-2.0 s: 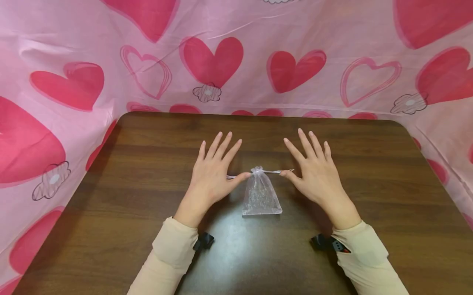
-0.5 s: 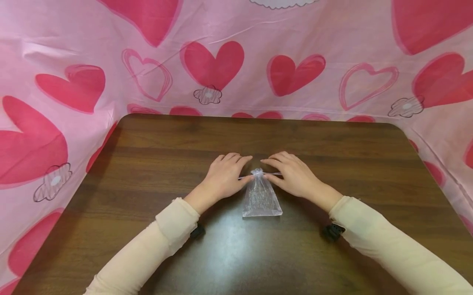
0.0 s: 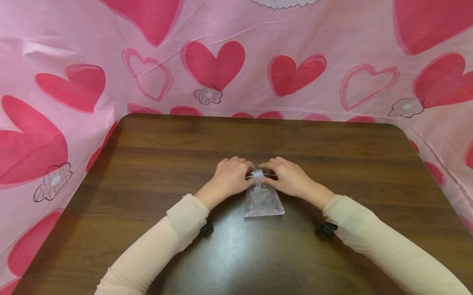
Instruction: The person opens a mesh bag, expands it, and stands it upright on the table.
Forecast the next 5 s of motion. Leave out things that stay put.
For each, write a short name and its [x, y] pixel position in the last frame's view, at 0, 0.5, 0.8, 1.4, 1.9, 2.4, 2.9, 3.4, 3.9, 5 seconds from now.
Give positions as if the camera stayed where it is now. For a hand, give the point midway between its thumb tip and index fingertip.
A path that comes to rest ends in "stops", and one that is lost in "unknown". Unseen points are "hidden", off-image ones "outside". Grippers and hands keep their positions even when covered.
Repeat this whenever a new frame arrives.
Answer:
right hand: [260, 176] [262, 177] [262, 177] [270, 173] [271, 171] [269, 175] [272, 177] [273, 178] [275, 176] [278, 173]

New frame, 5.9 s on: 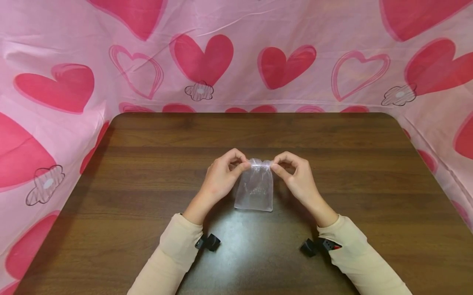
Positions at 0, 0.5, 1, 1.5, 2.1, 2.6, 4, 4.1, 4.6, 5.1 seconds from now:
sheer white mesh drawstring bag: [256, 187] [256, 186] [256, 183] [259, 184] [259, 189] [261, 190] [256, 167] [256, 164] [256, 164] [260, 157]
right hand: [273, 165] [275, 165] [278, 163] [280, 163] [281, 166] [282, 166] [280, 158] [278, 159] [274, 166] [279, 161]

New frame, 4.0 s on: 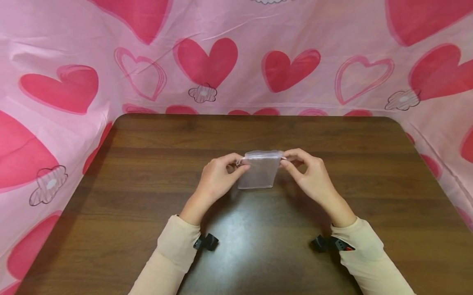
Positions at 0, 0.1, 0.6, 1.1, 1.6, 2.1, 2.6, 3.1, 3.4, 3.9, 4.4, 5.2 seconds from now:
sheer white mesh drawstring bag: [259, 170] [259, 168] [259, 167] [263, 160] [260, 159] [264, 155] [262, 155] [262, 161] [264, 161] [266, 162] [260, 167] [262, 173]
right hand: [283, 162] [281, 163] [277, 169] [282, 164] [274, 171] [280, 164] [274, 168] [274, 168] [280, 164] [281, 163] [278, 164] [284, 160]

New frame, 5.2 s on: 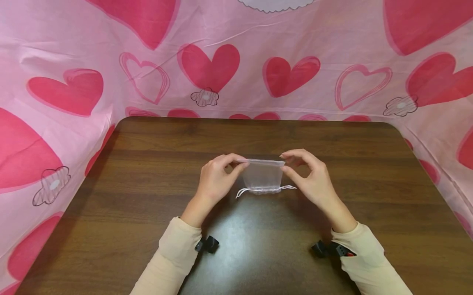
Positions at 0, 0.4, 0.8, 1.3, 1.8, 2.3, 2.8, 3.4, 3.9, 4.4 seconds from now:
sheer white mesh drawstring bag: [263, 176] [265, 179] [264, 184] [266, 181] [265, 184] [270, 182] [269, 188] [254, 168] [266, 180] [266, 179]
left hand: [247, 164] [253, 170] [256, 174] [260, 176] [259, 175] [263, 179] [263, 182] [253, 167] [265, 179] [264, 178]
right hand: [284, 163] [279, 171] [276, 173] [275, 176] [273, 177] [280, 173] [276, 175] [277, 170] [269, 179] [271, 179]

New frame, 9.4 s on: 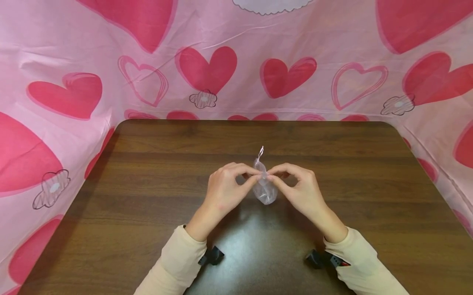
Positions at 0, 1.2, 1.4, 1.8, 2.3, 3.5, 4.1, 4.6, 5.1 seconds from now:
left hand: [261, 177] [256, 173] [255, 173] [256, 174] [262, 175] [258, 178] [261, 180] [257, 176] [253, 172]

